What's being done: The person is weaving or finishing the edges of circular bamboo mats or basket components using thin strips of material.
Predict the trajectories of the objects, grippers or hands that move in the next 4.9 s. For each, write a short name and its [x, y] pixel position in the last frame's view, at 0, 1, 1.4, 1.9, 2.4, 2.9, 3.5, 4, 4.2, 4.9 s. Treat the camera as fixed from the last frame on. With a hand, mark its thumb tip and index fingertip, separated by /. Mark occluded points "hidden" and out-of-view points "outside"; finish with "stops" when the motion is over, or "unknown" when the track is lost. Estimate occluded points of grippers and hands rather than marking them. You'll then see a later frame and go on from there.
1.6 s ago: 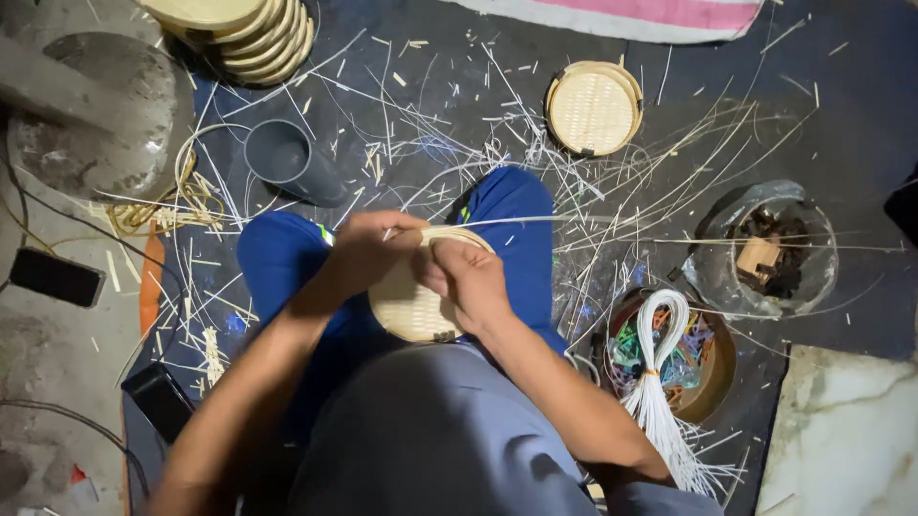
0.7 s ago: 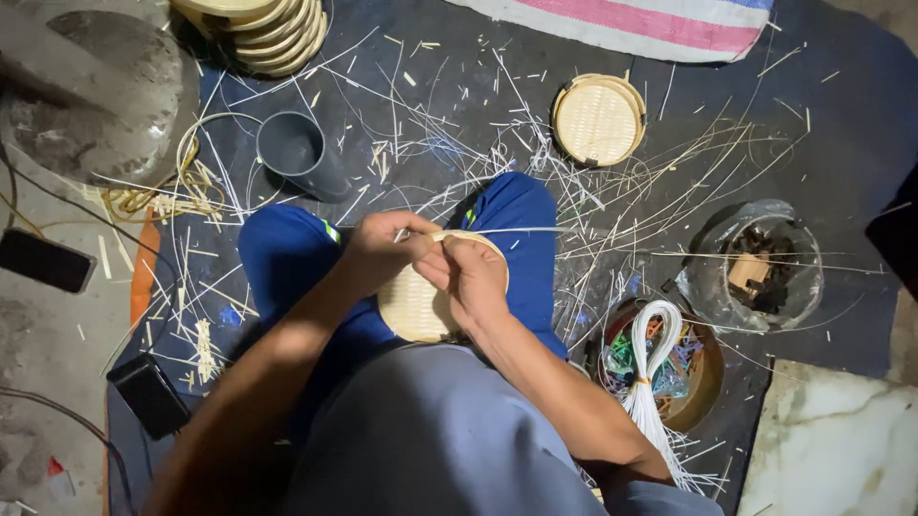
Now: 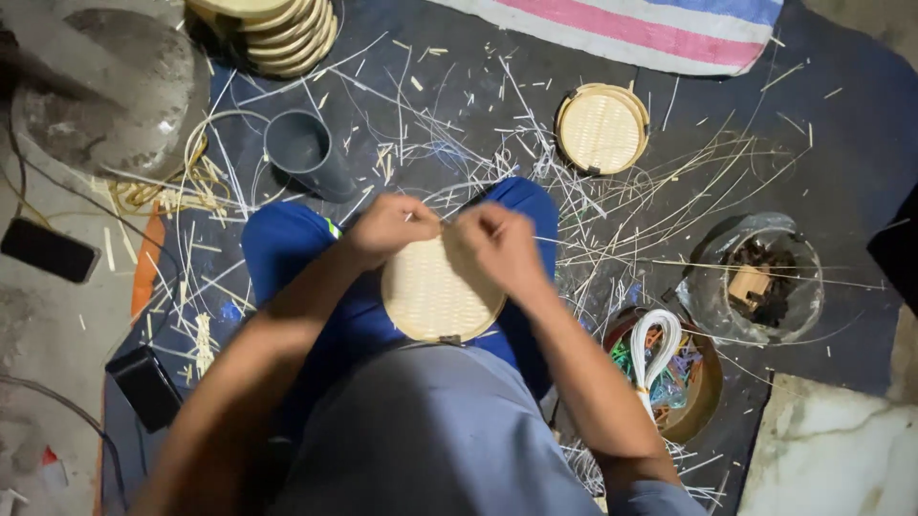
round woven bamboo tray: [443, 284] [446, 298] [444, 304] [452, 297] [454, 299] [455, 301] [458, 301] [451, 292] [450, 296] [424, 244]
long white binding strip: [473, 201] [542, 274] [464, 355] [467, 381] [465, 395] [465, 410] [472, 406] [577, 322] [476, 389] [579, 259]
left hand: [434, 230]/[439, 227] [451, 255]/[444, 222] [455, 273]/[457, 261] [461, 255]/[462, 246] [463, 258]/[464, 253] [463, 262]/[465, 255] [466, 263]/[466, 255] [453, 250]/[458, 245] [456, 252]/[458, 244] [393, 196]/[398, 190]
right hand: [457, 223]/[455, 228] [774, 320]/[758, 336] unknown

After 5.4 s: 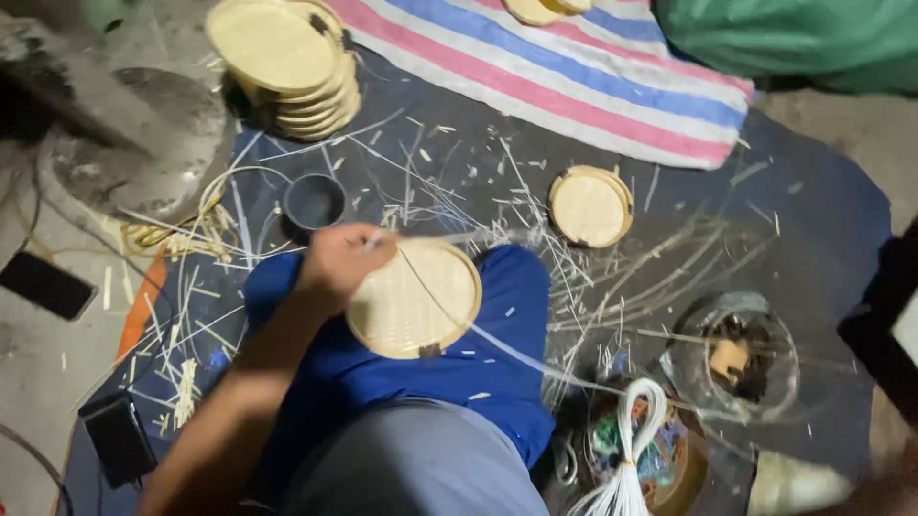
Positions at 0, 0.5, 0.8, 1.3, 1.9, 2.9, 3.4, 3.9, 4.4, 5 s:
round woven bamboo tray: [413, 297] [455, 355] [457, 357] [459, 356] [454, 343] [437, 316] [473, 361] [448, 330] [449, 348] [452, 353]
long white binding strip: [538, 365] [568, 397] [562, 410] [562, 409] [531, 283] [525, 276] [529, 369] [545, 293] [494, 287] [498, 276]
left hand: [395, 252]/[400, 247] [467, 328]/[472, 317] [470, 330]/[476, 319] [475, 332]/[479, 325] [458, 296]/[462, 292] [431, 266]/[432, 261] [500, 336]/[497, 263] [460, 264]/[458, 259] [457, 277]/[456, 273] [469, 288]/[469, 286]
right hand: [717, 363]/[705, 354] [520, 291]/[515, 288] [521, 291]/[518, 290] [504, 299]/[505, 299] [454, 309]/[465, 314] [847, 366]/[835, 358] [497, 308]/[489, 297] [674, 313]/[669, 290] [509, 321]/[508, 314] [481, 295]/[476, 289]

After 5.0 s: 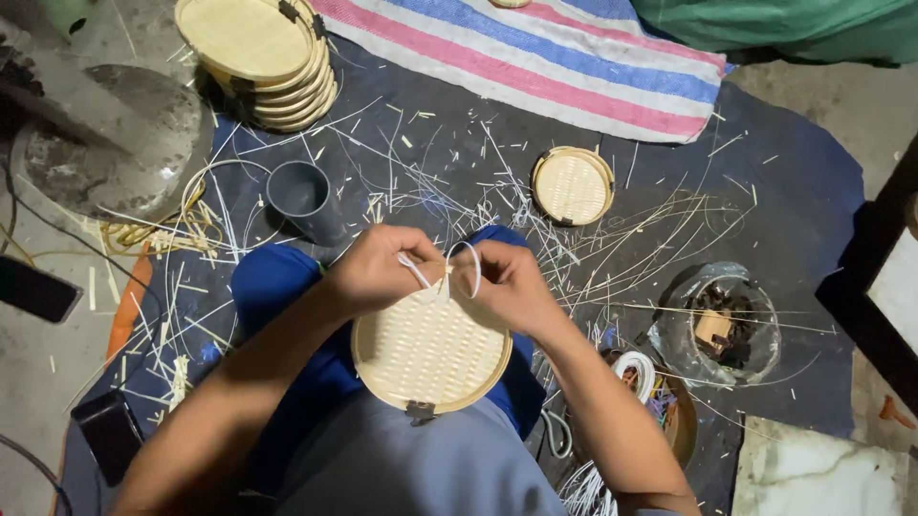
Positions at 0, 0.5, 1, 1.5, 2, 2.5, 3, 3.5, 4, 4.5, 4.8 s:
round woven bamboo tray: [432, 338] [433, 336] [438, 340] [430, 336] [435, 335] [445, 339] [453, 348] [448, 342] [445, 341] stops
long white binding strip: [472, 258] [467, 262] [443, 270] [453, 239] [501, 296] [508, 263] [476, 187] [648, 235] [477, 263] [473, 272] [472, 275]
left hand: [443, 272]/[443, 271] [436, 267]/[435, 264] [441, 275]/[444, 265] [437, 267]/[448, 259] [443, 273]/[452, 262] [459, 279]/[460, 262] [474, 289]/[485, 255] [454, 286]/[460, 270] [449, 297]/[461, 281] [451, 307]/[462, 288] [444, 302]/[456, 284]
right hand: [456, 278]/[452, 273] [473, 297]/[459, 269] [456, 244]/[476, 255] [442, 309]/[443, 288] [504, 320]/[500, 321] [476, 268]/[474, 260] [485, 269]/[480, 277] [898, 197]/[866, 222] [484, 273]/[485, 286] [478, 277]/[477, 285] [488, 274]/[494, 287]

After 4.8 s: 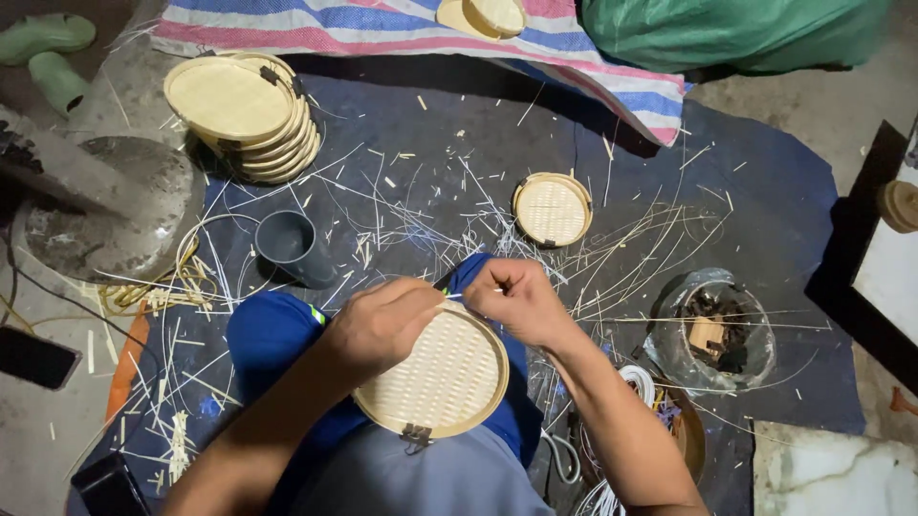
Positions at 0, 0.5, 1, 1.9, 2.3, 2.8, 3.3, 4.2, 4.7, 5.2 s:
round woven bamboo tray: [430, 368] [442, 337] [429, 349] [434, 351] [435, 351] [434, 355] stops
long white binding strip: [456, 297] [445, 282] [480, 269] [468, 272] [471, 270] [441, 298] [434, 301] [478, 289] [479, 287] [433, 299]
left hand: [430, 324]/[439, 306] [420, 314]/[431, 296] [407, 307]/[416, 306] [408, 318]/[416, 301] [411, 315]/[422, 304] [414, 312]/[425, 308] [412, 310]/[417, 308] [414, 305]/[421, 301] [413, 306]/[424, 301] [423, 305]/[427, 304]
right hand: [473, 294]/[480, 307] [484, 285]/[482, 275] [464, 300]/[463, 297] [429, 310]/[415, 315] [430, 313]/[421, 317] [461, 293]/[465, 282] [454, 304]/[455, 298] [430, 307]/[418, 310] [433, 310]/[423, 312] [446, 299]/[450, 292]

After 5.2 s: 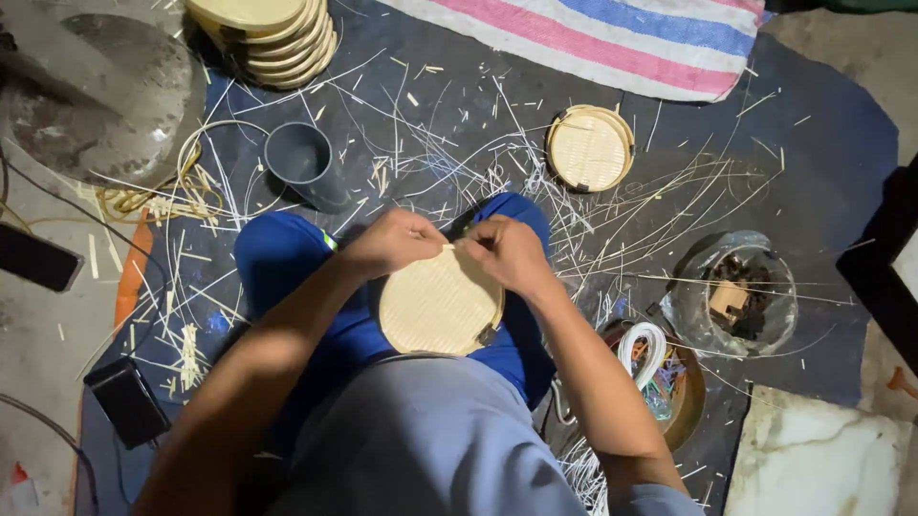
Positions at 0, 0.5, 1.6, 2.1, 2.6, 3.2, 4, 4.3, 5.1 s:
round woven bamboo tray: [442, 300] [442, 301] [442, 308] [424, 312] [431, 325] [438, 332] stops
long white binding strip: [452, 244] [451, 241] [465, 228] [566, 198] [446, 402] [545, 330] [580, 438] [595, 459] [529, 382]
left hand: [440, 249]/[445, 249] [441, 243]/[443, 244] [450, 269]/[450, 266] [427, 275]/[425, 263] [427, 321]/[426, 307] [435, 318]/[441, 303] [443, 305]/[446, 294] [445, 303]/[449, 295] [450, 301]/[449, 288]
right hand: [465, 245]/[470, 238] [462, 244]/[462, 248] [481, 233]/[469, 218] [688, 181]/[685, 182] unknown

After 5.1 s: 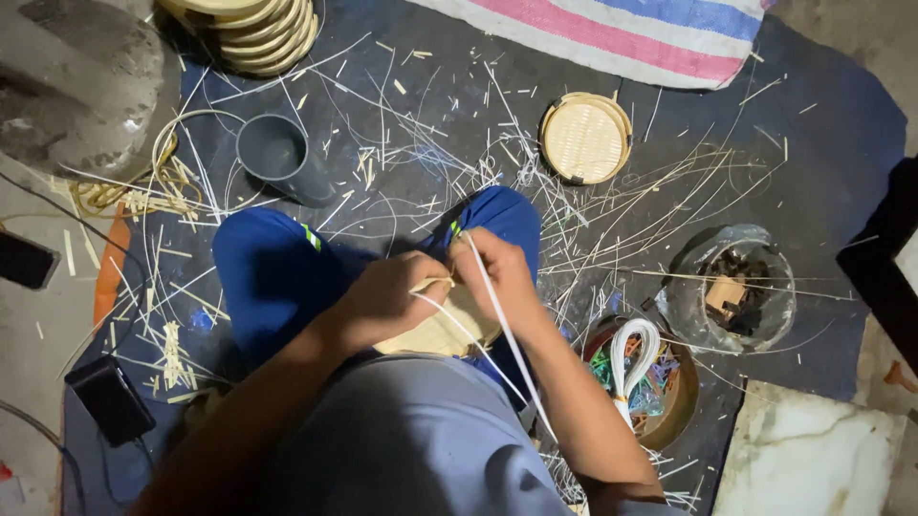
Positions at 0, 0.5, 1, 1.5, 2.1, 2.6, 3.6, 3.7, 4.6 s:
round woven bamboo tray: [435, 317] [421, 305] [429, 302] [431, 297] [407, 281] [406, 290] [440, 317] [440, 317] [422, 287]
long white binding strip: [524, 373] [453, 334] [442, 323] [457, 315] [481, 317] [499, 360] [441, 313] [440, 313] [365, 251]
left hand: [442, 289]/[442, 276] [419, 266]/[421, 257] [425, 261]/[422, 251] [429, 258]/[428, 244] [380, 228]/[385, 223] [384, 237]/[381, 232] [450, 288]/[449, 261] [452, 288]/[450, 261] [408, 256]/[418, 245]
right hand: [459, 245]/[460, 255] [449, 277]/[446, 260] [434, 288]/[439, 285] [450, 284]/[456, 273] [579, 382]/[571, 381] [537, 388]/[528, 387] [486, 240]/[487, 236] [485, 239]/[486, 236] [449, 271]/[443, 253]

